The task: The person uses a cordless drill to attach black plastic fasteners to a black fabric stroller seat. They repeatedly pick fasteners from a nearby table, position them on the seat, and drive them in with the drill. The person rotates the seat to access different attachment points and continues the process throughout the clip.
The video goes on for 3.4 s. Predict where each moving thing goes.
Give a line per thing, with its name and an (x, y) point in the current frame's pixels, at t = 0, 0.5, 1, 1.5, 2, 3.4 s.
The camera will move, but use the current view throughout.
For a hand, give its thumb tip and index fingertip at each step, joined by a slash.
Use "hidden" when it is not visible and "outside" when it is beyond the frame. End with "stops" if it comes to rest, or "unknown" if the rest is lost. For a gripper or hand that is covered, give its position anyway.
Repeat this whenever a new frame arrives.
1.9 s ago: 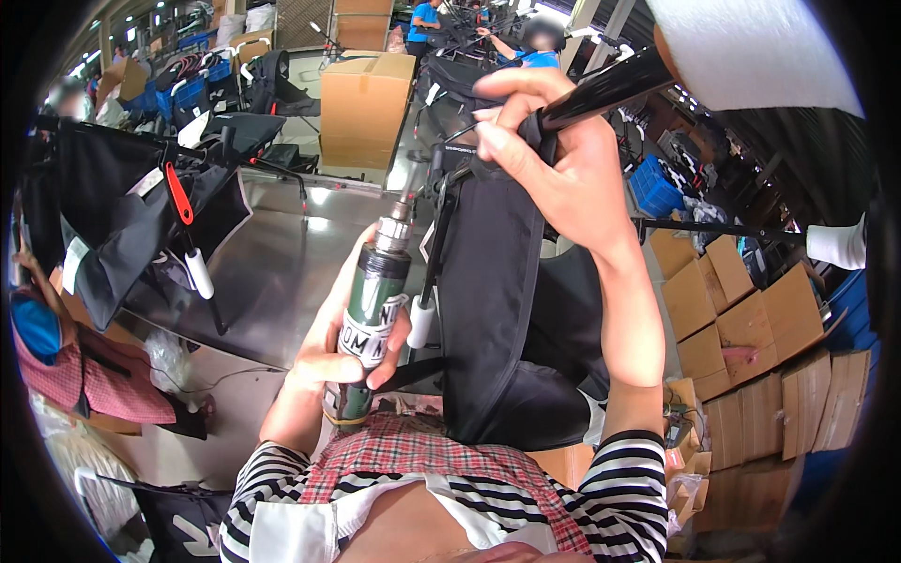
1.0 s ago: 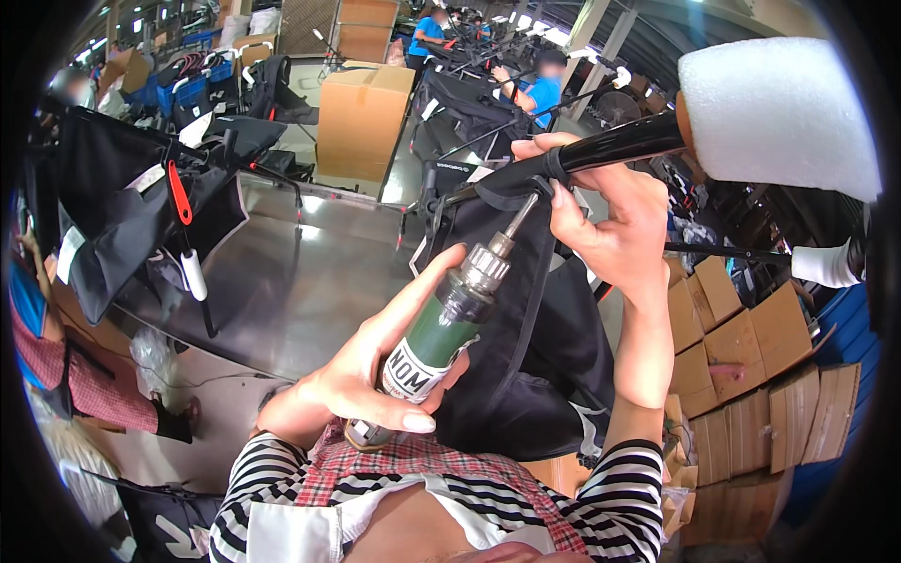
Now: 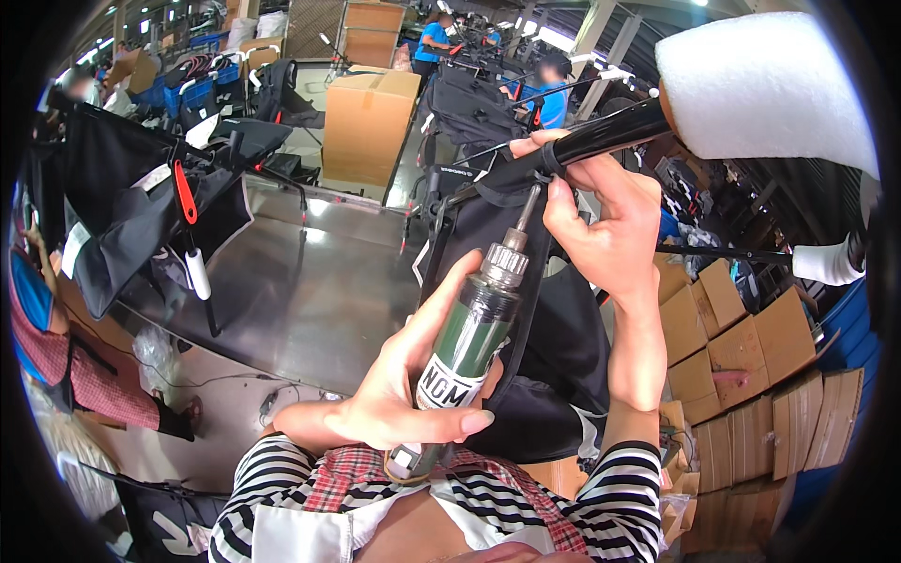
green electric drill: (467, 345) (475, 384) (470, 373) (448, 374) (470, 397) (457, 401)
black fabric stroller: (538, 310) (496, 336) stops
left hand: (481, 427)/(465, 255) (440, 473)/(493, 312) (389, 441)/(503, 384) (404, 441)/(471, 339) (455, 450)/(483, 341) (438, 483)/(480, 343)
right hand: (549, 182)/(540, 137) (602, 212)/(608, 164) (594, 458)/(596, 457) (570, 464)/(574, 466) (573, 463)/(580, 467) (564, 320)/(574, 301)

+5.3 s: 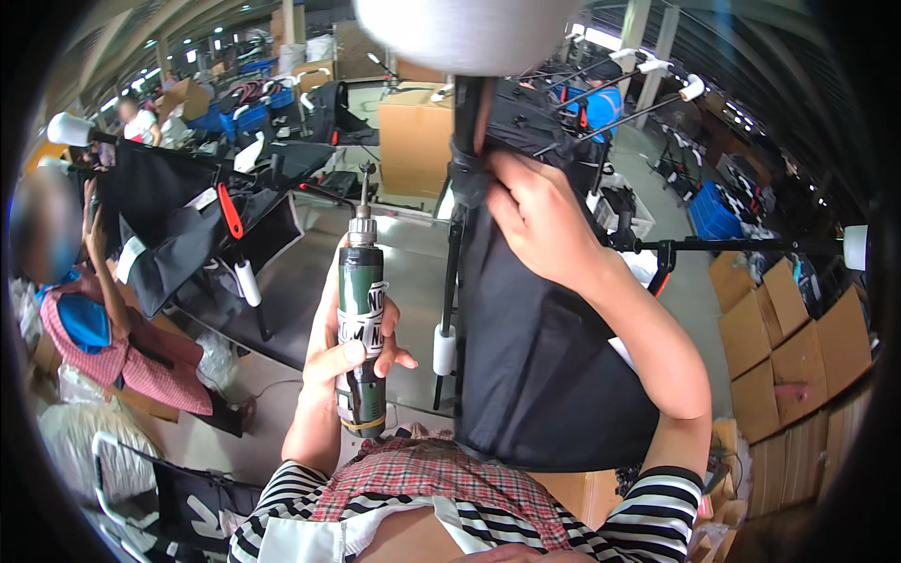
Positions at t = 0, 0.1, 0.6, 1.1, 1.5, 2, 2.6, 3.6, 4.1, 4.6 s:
green electric drill: (362, 317) (367, 321) (371, 304) (384, 253) (420, 232) (398, 289) (428, 348) (402, 423) (509, 399) (507, 404)
black fabric stroller: (542, 324) (539, 313) (539, 317) (542, 326) (540, 338) (528, 325) (521, 340) (576, 337) (568, 330) (528, 323)
black plastic fastener: (367, 167) (368, 166) (375, 150) (377, 78) (414, 63) (409, 130) (473, 202) hidden hidden hidden
left hand: (358, 348)/(358, 250) (365, 351)/(359, 255) (373, 329)/(356, 230) (395, 276)/(371, 172) (446, 251)/(390, 143) (431, 351)/(387, 212) (447, 413)/(433, 273) (434, 424)/(430, 387) (512, 394)/(531, 372) (525, 390)/(524, 359)
right hand: (486, 191)/(482, 170) (464, 205)/(470, 173) (453, 216)/(459, 188) (482, 203)/(503, 207) (501, 222)/(524, 206) (491, 198)/(488, 171) (498, 201)/(482, 166) (651, 300)/(659, 261) (641, 387)/(626, 383) (494, 376)/(487, 371)

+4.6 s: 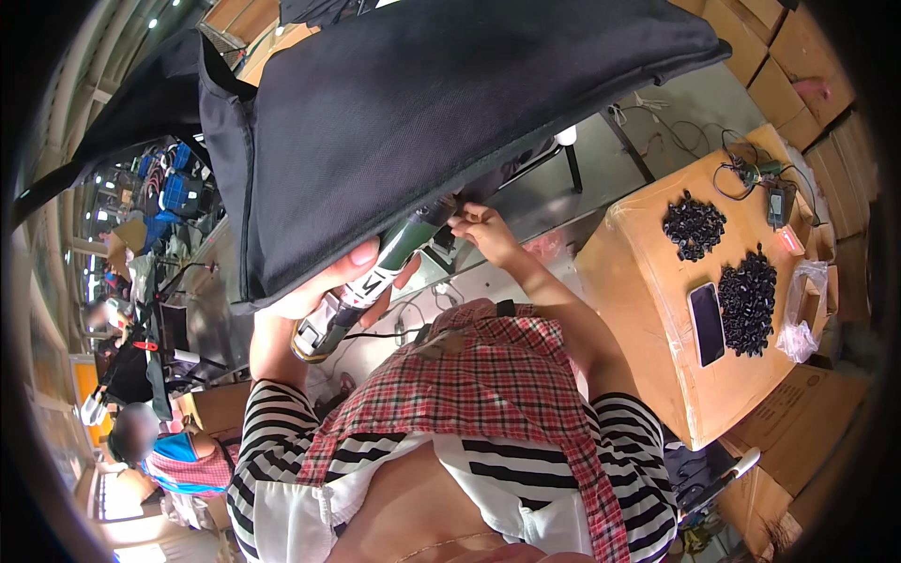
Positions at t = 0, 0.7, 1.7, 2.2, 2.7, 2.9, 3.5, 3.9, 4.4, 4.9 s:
green electric drill: (383, 267) (372, 199) (369, 204) (378, 201) (389, 240) (383, 260) (376, 395) (382, 374) (379, 304) (400, 260)
black fabric stroller: (408, 148) (428, 63) (397, 66) (407, 56) (426, 83) (435, 101) (372, 164) (250, 268) (183, 271) (183, 271)
left hand: (360, 248)/(389, 197) (341, 210)/(374, 113) (342, 201)/(384, 105) (358, 206)/(388, 120) (373, 234)/(405, 213) (378, 253)/(405, 222) (393, 349)/(395, 328) (379, 348)/(380, 331) (373, 305)/(381, 298) (395, 246)/(402, 264)
right hand: (455, 213)/(449, 213) (816, 188)/(809, 178) (504, 41)/(516, 46) (545, 46)/(566, 33) (559, 92)/(569, 73) (687, 45)/(686, 49) (481, 21)/(469, 42) (281, 173)/(288, 185) (386, 82)/(400, 91) outside

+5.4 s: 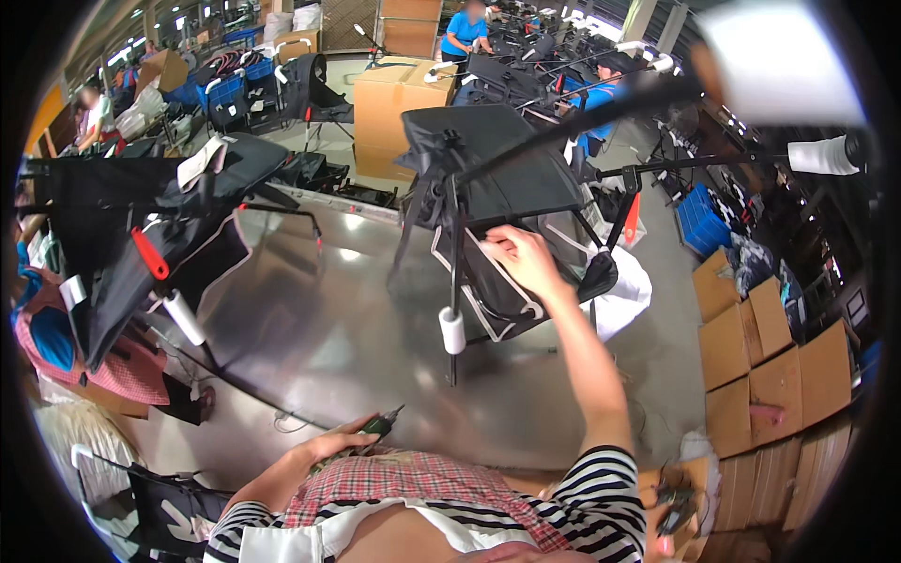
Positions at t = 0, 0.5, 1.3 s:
green electric drill: (366, 432) (342, 478) (404, 499)
black fabric stroller: (507, 204) (526, 313) (513, 308)
left hand: (375, 438)/(377, 421) (350, 487)/(361, 461) (406, 512)/(407, 489)
right hand: (484, 250)/(492, 241) (476, 427)/(485, 399) (606, 490)/(606, 490)

